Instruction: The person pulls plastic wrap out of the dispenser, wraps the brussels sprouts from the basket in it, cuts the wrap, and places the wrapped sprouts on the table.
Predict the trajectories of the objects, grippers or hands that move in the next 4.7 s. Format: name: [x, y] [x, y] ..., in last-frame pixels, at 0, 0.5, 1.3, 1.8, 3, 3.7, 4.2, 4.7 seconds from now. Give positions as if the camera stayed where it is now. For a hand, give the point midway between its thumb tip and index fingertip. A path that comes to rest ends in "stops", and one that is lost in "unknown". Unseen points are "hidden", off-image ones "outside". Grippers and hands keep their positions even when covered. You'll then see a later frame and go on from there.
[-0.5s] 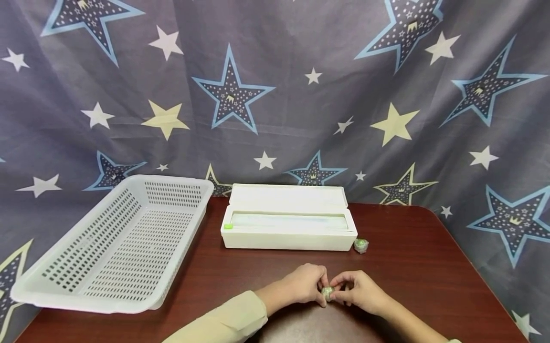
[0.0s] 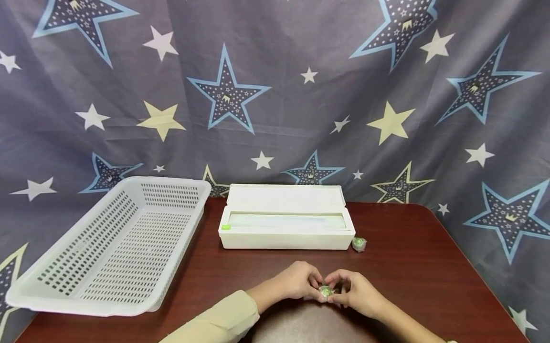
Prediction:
brussels sprout in plastic wrap: [326, 292] [325, 290] [326, 285] [322, 283] [315, 282] [312, 279] [316, 279] [366, 252]
left hand: [318, 293] [316, 298] [316, 286] [314, 280] [302, 285] [301, 281] [306, 281] [285, 261]
right hand: [320, 290] [321, 295] [319, 281] [318, 283] [309, 279] [310, 280] [309, 279] [359, 253]

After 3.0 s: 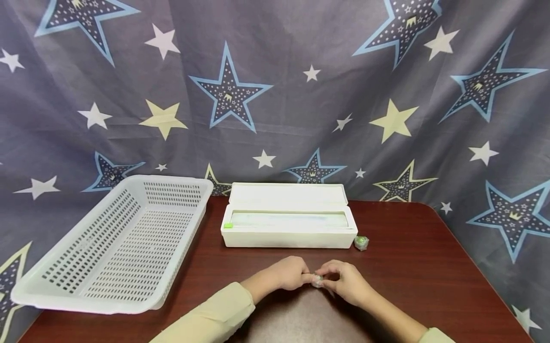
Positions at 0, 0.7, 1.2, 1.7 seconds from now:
brussels sprout in plastic wrap: [317, 281] [314, 278] [319, 278] [368, 251]
left hand: [304, 284] [303, 279] [308, 279] [288, 260]
right hand: [311, 278] [312, 279] [311, 278] [361, 251]

